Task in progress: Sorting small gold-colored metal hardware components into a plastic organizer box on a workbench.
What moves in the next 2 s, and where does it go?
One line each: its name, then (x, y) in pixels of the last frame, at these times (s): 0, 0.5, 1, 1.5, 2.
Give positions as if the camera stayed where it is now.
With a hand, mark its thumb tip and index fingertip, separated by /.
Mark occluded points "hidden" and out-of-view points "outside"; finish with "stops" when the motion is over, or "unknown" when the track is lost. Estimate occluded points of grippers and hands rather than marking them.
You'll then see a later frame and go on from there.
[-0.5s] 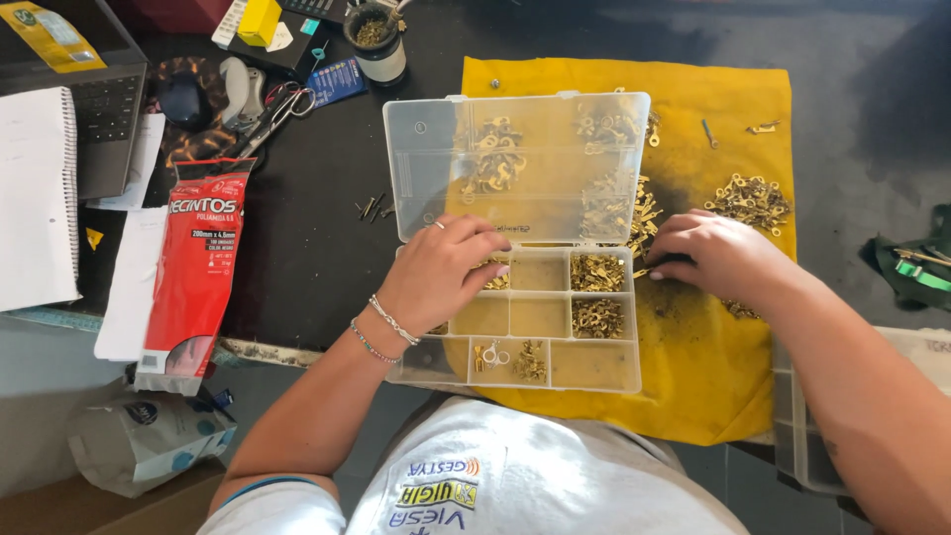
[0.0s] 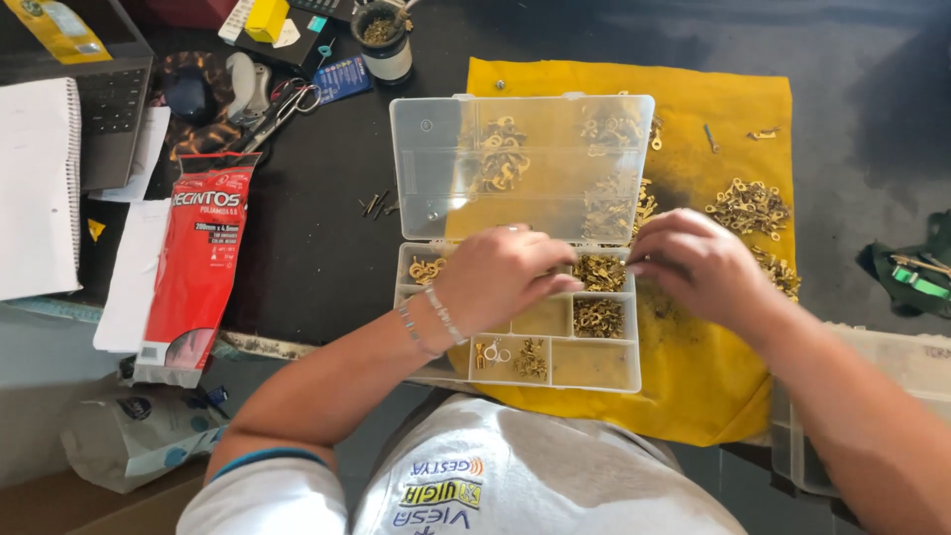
left hand: (570, 281)/(568, 261) (513, 253)/(512, 247) (497, 254)/(500, 238) (549, 271)/(549, 258) (527, 268)/(524, 263)
right hand: (629, 268)/(631, 254) (648, 252)/(645, 229) (647, 267)/(648, 251) (641, 256)/(638, 244) (642, 269)/(639, 251)

